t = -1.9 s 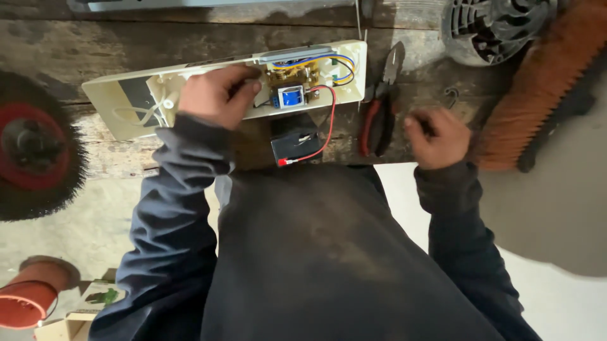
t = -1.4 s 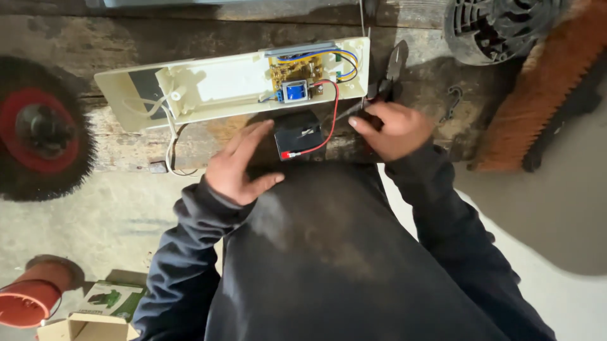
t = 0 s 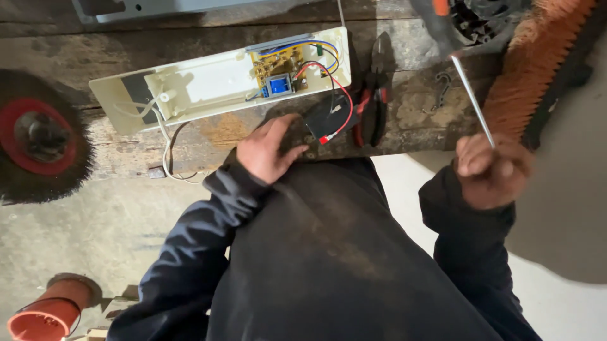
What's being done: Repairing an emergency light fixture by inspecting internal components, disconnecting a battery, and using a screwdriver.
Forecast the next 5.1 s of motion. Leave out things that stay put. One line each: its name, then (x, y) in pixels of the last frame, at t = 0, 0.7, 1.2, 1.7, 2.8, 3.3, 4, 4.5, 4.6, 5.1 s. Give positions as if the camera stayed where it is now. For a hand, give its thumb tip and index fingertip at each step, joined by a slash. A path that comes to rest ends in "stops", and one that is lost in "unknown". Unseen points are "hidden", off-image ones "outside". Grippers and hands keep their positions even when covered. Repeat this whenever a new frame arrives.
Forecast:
black battery with red lead: (329, 117) (329, 117) (331, 128) (267, 117) (207, 63) (201, 66) (188, 52) (184, 41) (181, 38) (169, 34)
gray and orange screwdriver: (453, 57) (179, 225) (205, 238) (211, 182) (135, 19) (123, 88) (139, 90) (113, 81) (117, 79) (120, 72)
left hand: (304, 150)/(296, 118) (225, 215)/(242, 204) (216, 211)/(221, 187) (217, 165)/(199, 122) (151, 47)/(152, 33) (143, 107)/(118, 77) (141, 103)/(109, 65) (121, 92)/(97, 66) (122, 89)/(102, 71) (126, 85)/(111, 75)
right hand: (505, 164)/(479, 157) (331, 186)/(331, 182) (304, 163)/(342, 104) (262, 136)/(286, 77) (208, 94)/(176, 16) (201, 90)/(174, 25) (186, 83)/(156, 2) (167, 76)/outside (161, 73)/outside (160, 75)/outside

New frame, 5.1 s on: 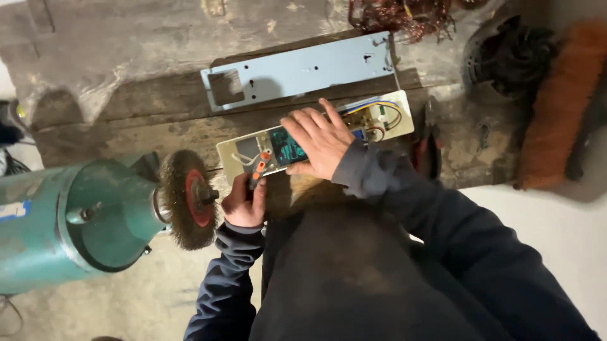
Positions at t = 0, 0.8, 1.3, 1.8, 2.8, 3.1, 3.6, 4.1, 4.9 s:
black battery with red lead: (289, 145) (286, 150) (296, 145) (321, 192) (355, 198) (362, 210) (372, 221) (369, 213) (367, 217)
gray and orange screwdriver: (258, 171) (253, 172) (256, 173) (243, 179) (334, 207) (346, 207) (370, 219) (342, 217) (323, 225)
left hand: (262, 180)/(252, 174) (260, 179)/(251, 175) (260, 179)/(251, 176) (251, 192)/(235, 179) (343, 235)/(329, 199) (355, 235)/(335, 200) (368, 236)/(354, 206) (365, 237)/(343, 207) (326, 234)/(321, 221)
right hand: (289, 172)/(286, 118) (280, 179)/(274, 115) (298, 168)/(297, 117) (331, 198)/(323, 193) (356, 228)/(340, 225) (377, 217)/(383, 207) (375, 233)/(368, 213) (379, 227)/(378, 203) (407, 207)/(406, 200)

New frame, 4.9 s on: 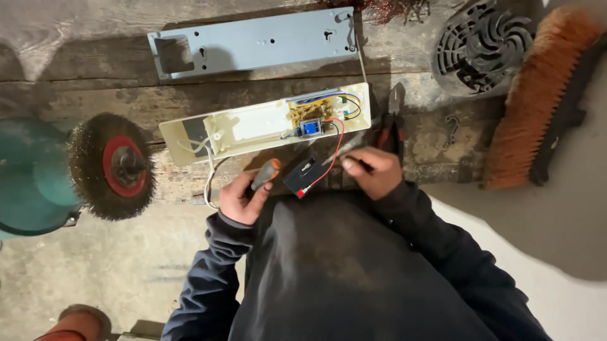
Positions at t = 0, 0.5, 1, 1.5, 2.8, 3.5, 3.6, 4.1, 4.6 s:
black battery with red lead: (305, 176) (305, 176) (305, 176) (305, 176) (172, 1) outside outside (248, 4) (248, 4)
gray and orange screwdriver: (263, 176) (276, 158) hidden hidden (251, 177) (251, 177) (251, 177) (285, 158) (330, 186)
left hand: (266, 185)/(262, 172) (267, 170)/(267, 155) (291, 137)/(286, 86) (286, 139)/(287, 85) (181, 23)/outside outside outside (284, 178)/(283, 161) (309, 194)/(326, 176)
right hand: (346, 162)/(347, 156) (327, 124)/(343, 115) (324, 111)/(334, 116) (342, 113)/(346, 120) (346, 172)/(346, 161) (374, 185)/(375, 176) (371, 186)/(373, 178) (346, 190)/(346, 184) (330, 197)/(330, 170)

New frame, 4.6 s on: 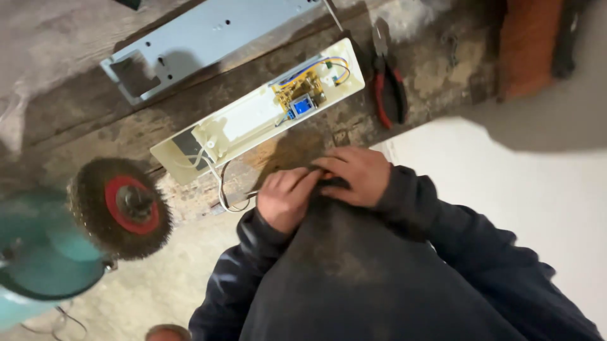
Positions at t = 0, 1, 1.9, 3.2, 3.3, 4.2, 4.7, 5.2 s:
gray and orange screwdriver: (321, 176) (305, 132) (294, 116) (259, 118) (256, 118) (257, 106) (255, 97) (263, 102)
left hand: (300, 189)/(313, 166) (264, 149)/(232, 105) (258, 151)/(228, 103) (252, 148)/(224, 95) (252, 147)/(224, 95) (252, 145)/(222, 93) stops
right hand: (323, 189)/(316, 160) (306, 137)/(325, 116) (293, 118)/(311, 98) (291, 124)/(278, 118) (286, 129)/(271, 121) (288, 126)/(288, 95) (280, 124)/(253, 89) (280, 124)/(262, 66)

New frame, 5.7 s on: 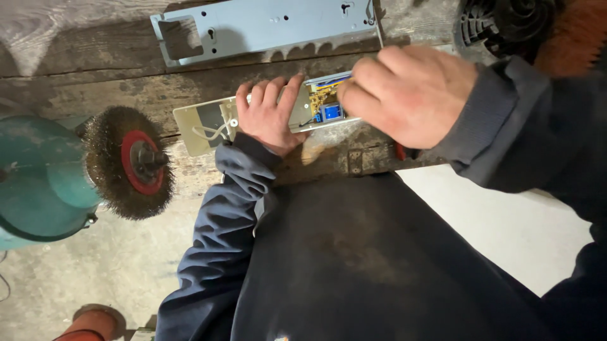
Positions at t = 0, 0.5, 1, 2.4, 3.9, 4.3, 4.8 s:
gray and orange screwdriver: (347, 83) (351, 84) hidden (342, 89) (397, 115) (441, 122) (453, 126)
left hand: (306, 133)/(299, 73) (306, 130)/(298, 70) (335, 100)/(339, 77) (335, 94)/(332, 87) (333, 107)/(349, 100) (337, 107)/(344, 104) (348, 126)/(356, 111)
right hand: (363, 118)/(355, 82) (369, 98)/(356, 83) (361, 115)/(336, 112) (347, 120)/(325, 78) (417, 136)/(394, 126) (481, 145)/(457, 133) (498, 142)/(486, 135)

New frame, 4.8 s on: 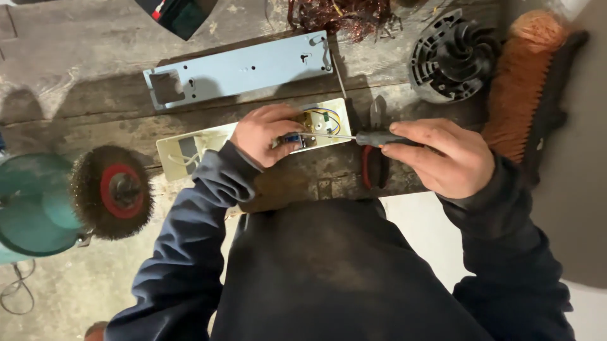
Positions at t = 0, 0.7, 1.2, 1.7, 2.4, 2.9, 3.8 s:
gray and orange screwdriver: (365, 138) (395, 161) (336, 161) (320, 156) (316, 155) (305, 153) (296, 146)
left hand: (293, 144)/(299, 130) (305, 201)/(306, 195) (284, 167)/(296, 155) (306, 148)/(311, 145) (306, 148)/(311, 145) (310, 150)/(312, 146) (308, 144)/(309, 140)
right hand: (407, 150)/(390, 145) (417, 174)/(436, 154) (359, 169)/(363, 152) (338, 160)/(334, 146) (333, 158)/(323, 140) (307, 167)/(327, 151) (325, 163)/(315, 153)

